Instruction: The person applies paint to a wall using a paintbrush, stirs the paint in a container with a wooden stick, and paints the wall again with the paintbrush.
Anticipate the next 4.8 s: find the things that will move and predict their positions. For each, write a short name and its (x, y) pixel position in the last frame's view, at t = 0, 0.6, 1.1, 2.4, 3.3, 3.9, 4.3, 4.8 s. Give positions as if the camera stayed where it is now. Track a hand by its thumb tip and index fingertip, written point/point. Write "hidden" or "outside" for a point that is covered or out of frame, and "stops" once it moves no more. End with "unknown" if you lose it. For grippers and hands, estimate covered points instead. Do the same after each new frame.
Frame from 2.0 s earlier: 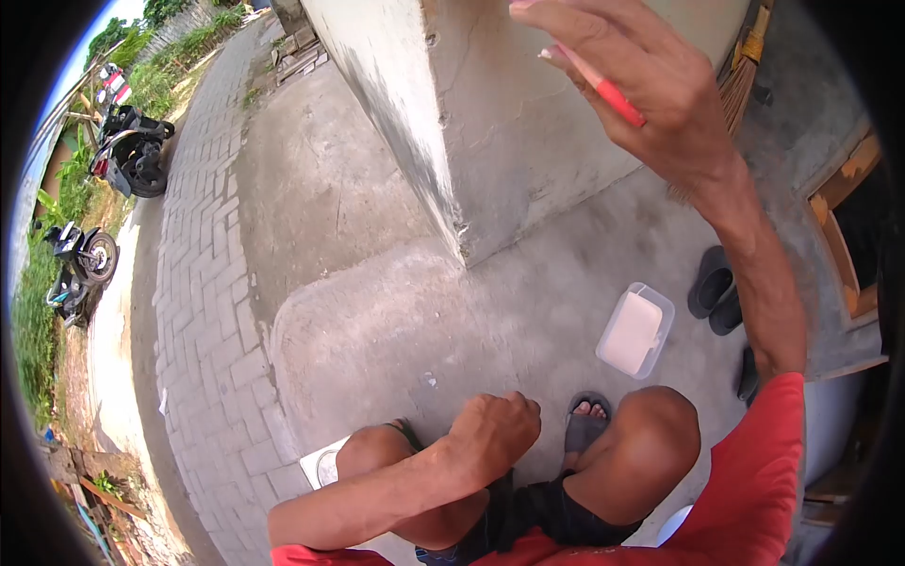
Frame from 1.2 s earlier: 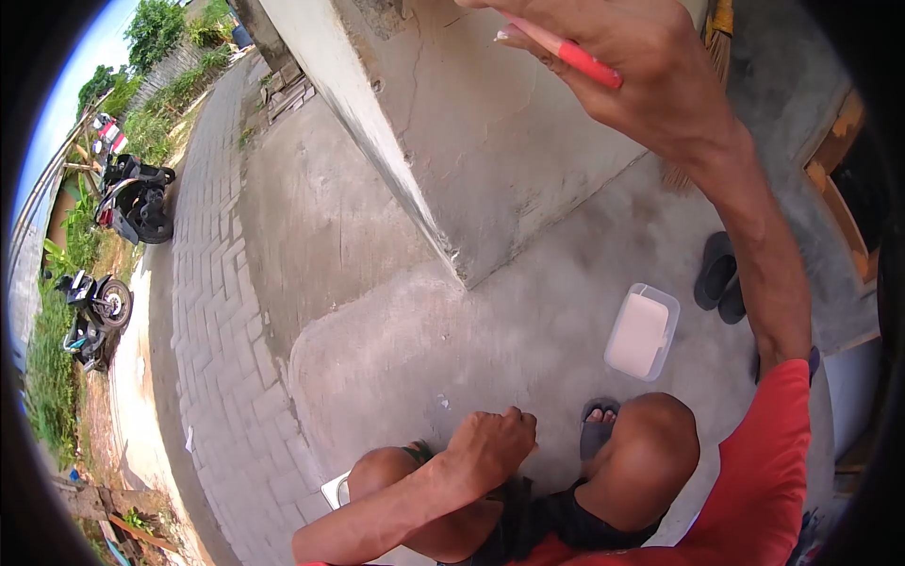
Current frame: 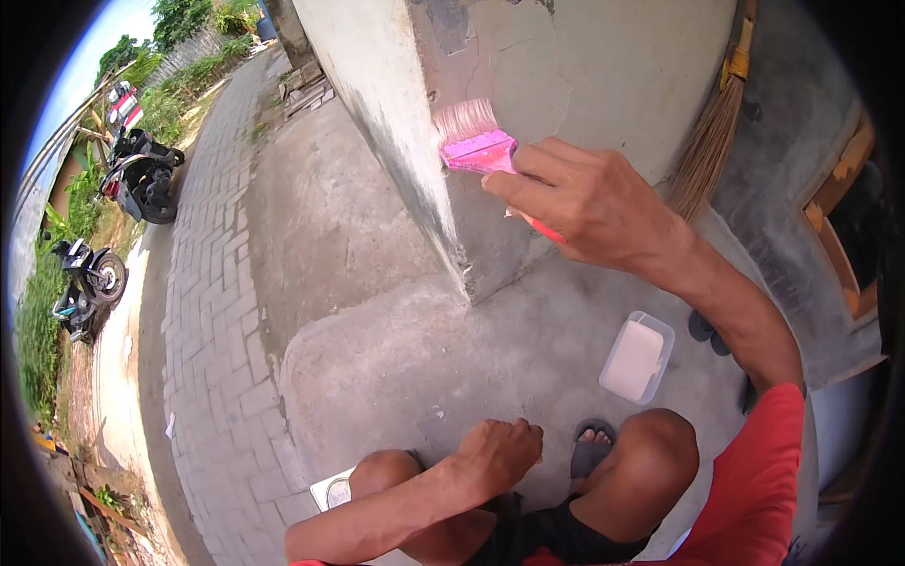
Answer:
pink paintbrush: (498, 166) (532, 57) (505, 134) (690, 202) (674, 341) (655, 348) (669, 343) (660, 352)
right hand: (526, 193)/(504, 171) (591, 34)/(559, 14) (538, 177)/(518, 154) (628, 179)/(628, 150) (681, 338)/(677, 339) (661, 343)/(659, 342) (672, 346)/(671, 339) (665, 359)/(664, 351)

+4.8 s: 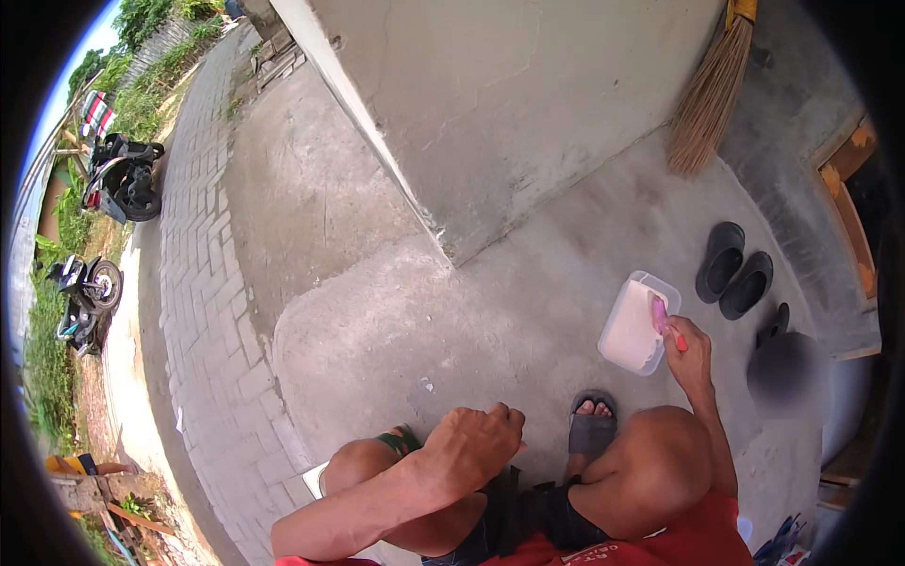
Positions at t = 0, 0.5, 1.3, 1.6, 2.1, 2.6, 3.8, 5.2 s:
pink paintbrush: (665, 323) (670, 326) (683, 336) (688, 326) outside hidden hidden hidden
left hand: (520, 446)/(502, 427) (517, 448)/(500, 428) (519, 443)/(501, 422) (520, 443)/(505, 426) (525, 438)/(511, 423) (523, 434)/(509, 418) outside unknown
right hand: (670, 332)/(669, 322) (678, 334)/(676, 320) (697, 336)/(690, 330) (709, 328)/(696, 323) outside unknown

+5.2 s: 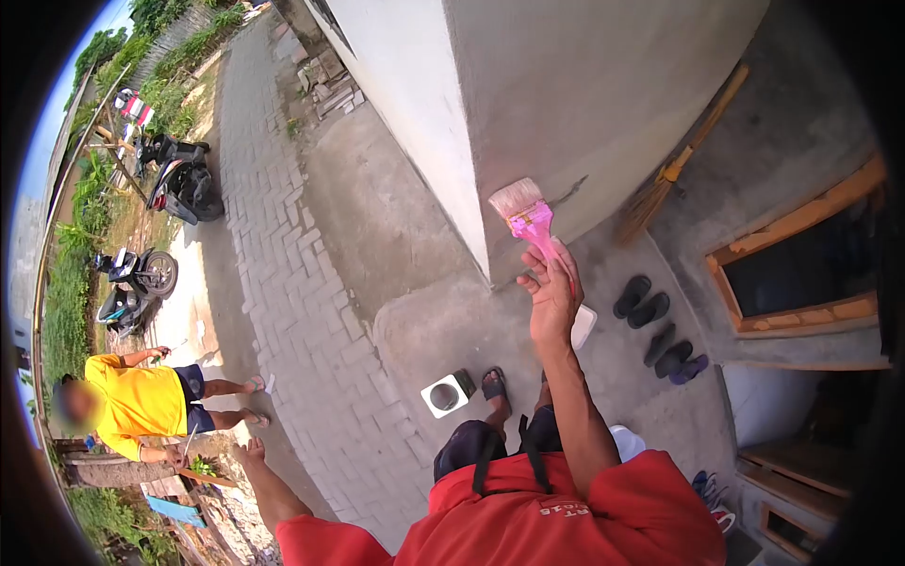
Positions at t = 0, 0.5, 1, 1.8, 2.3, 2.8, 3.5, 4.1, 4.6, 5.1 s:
pink paintbrush: (540, 238) (517, 253) (525, 262) (524, 239) (520, 280) (547, 243) (515, 289) (513, 301) (516, 297) (574, 296)
flat wooden stick: (188, 444) (188, 444) (262, 473) (402, 385) (415, 402) (447, 386) (486, 322) (471, 332) (470, 318) (500, 318)
left hand: (227, 441)/(242, 446) (235, 472)/(250, 461) (251, 467)/(248, 456) (411, 395)/(414, 398) (421, 412)/(423, 417) (451, 399)/(453, 404) (490, 330)/(492, 329) (488, 335)/(489, 329) (486, 323)/(488, 318) (505, 322)/(507, 322)
right hand: (556, 260)/(552, 239) (526, 262)/(525, 251) (532, 265)/(532, 256) (540, 250)/(536, 233) (524, 280)/(524, 274) (560, 262)/(552, 245) (522, 299)/(519, 288) (518, 306)/(515, 299) (519, 303)/(517, 294) (591, 290)/(586, 285)

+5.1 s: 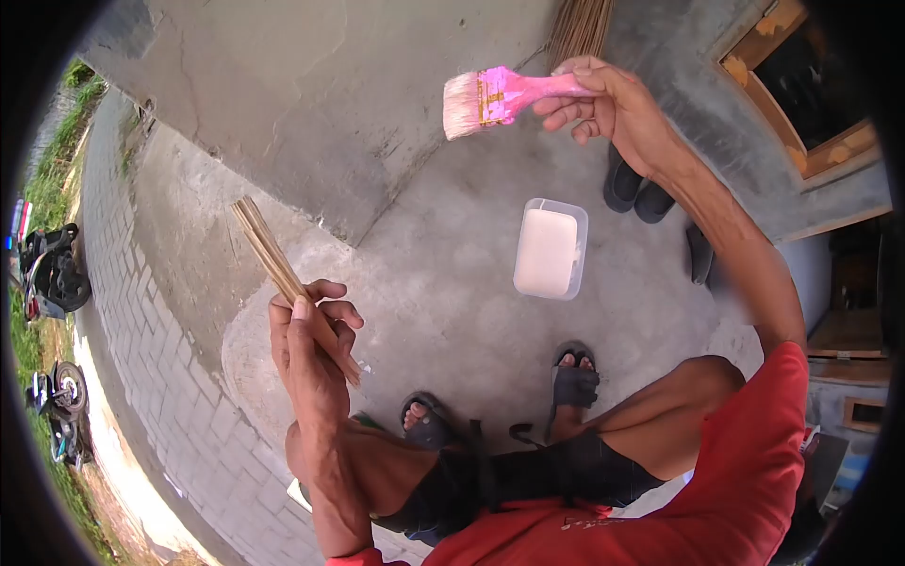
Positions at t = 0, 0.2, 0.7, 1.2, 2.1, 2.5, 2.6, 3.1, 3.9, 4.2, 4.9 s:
pink paintbrush: (526, 91) (576, 186) (563, 220) stops
flat wooden stick: (296, 290) (377, 277) (477, 280) (524, 277) (551, 303) (587, 274) (577, 261) (570, 269) (564, 268) (564, 268) (566, 284)
left hand: (298, 297)/(316, 296) (375, 288)/(394, 284) (483, 285)/(487, 280) (532, 282)/(530, 275) (527, 306)/(535, 298) (553, 365)/(552, 341) (544, 386)/(547, 352) (497, 388)/(489, 373) (505, 391)/(498, 375) (509, 395)/(500, 382) (501, 399)/(489, 389)
right hand: (578, 72)/(551, 75) (616, 189)/(598, 186) (587, 224)/(592, 218) (584, 292)/(574, 275) (587, 317)/(578, 291) (594, 284)/(588, 270) (583, 278)/(578, 260) (572, 285)/(567, 269) (568, 288)/(562, 273) (570, 282)/(564, 266) (572, 297)/(565, 283)

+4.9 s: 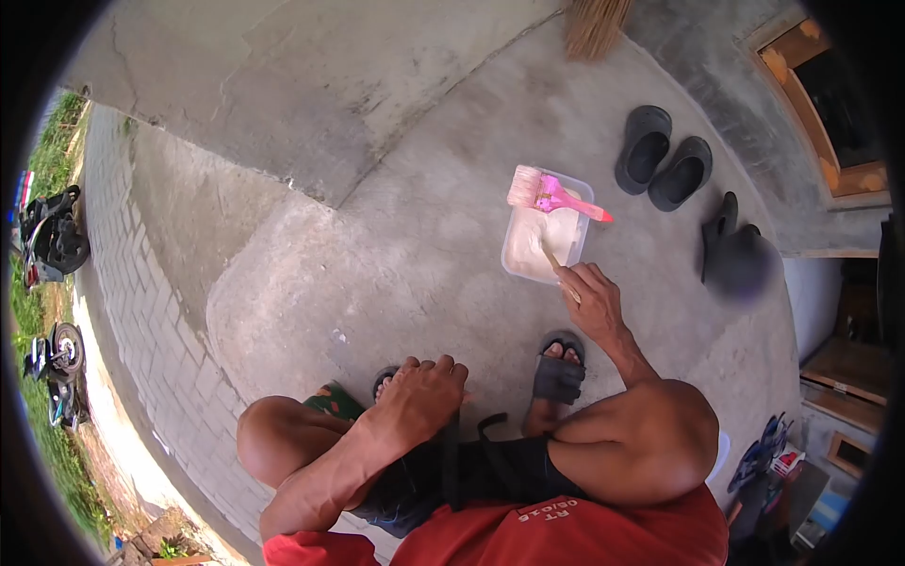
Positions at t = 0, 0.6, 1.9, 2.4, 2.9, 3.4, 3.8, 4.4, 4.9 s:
flat wooden stick: (559, 270) (551, 271) (566, 241) (547, 254) (548, 272) (569, 239) (551, 274) (572, 249) (561, 254)
left hand: (465, 395)/(455, 382) (465, 397)/(452, 382) (481, 409)/(472, 391) (481, 410)/(470, 392) (474, 408)/(463, 392) (473, 408)/(464, 389) (472, 407)/(461, 389) (475, 405)/(462, 389) (482, 408)/(470, 392)
right hand: (564, 285)/(557, 269) (559, 282)/(554, 263) (565, 260)/(563, 241) (551, 269)/(547, 249) (557, 280)/(550, 262) (565, 256)/(563, 235) (561, 290)/(553, 274) (572, 263)/(566, 245) (565, 267)/(560, 250)

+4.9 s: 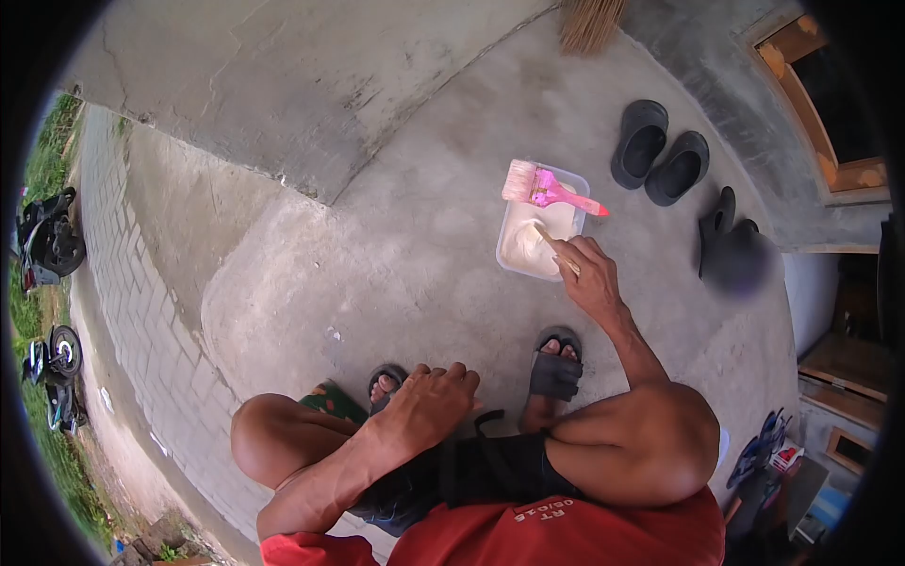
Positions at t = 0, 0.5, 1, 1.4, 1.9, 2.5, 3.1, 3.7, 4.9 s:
flat wooden stick: (557, 249) (554, 274) (555, 263) (553, 255) (556, 269) (558, 246) (549, 252) (550, 265) (543, 258)
right hand: (561, 262)/(556, 244) (558, 285)/(553, 267) (557, 275)/(553, 257) (558, 267)/(551, 250) (562, 279)/(555, 264) (559, 258)/(554, 244) (555, 268)/(550, 249) (556, 277)/(547, 260) (549, 273)/(542, 257)

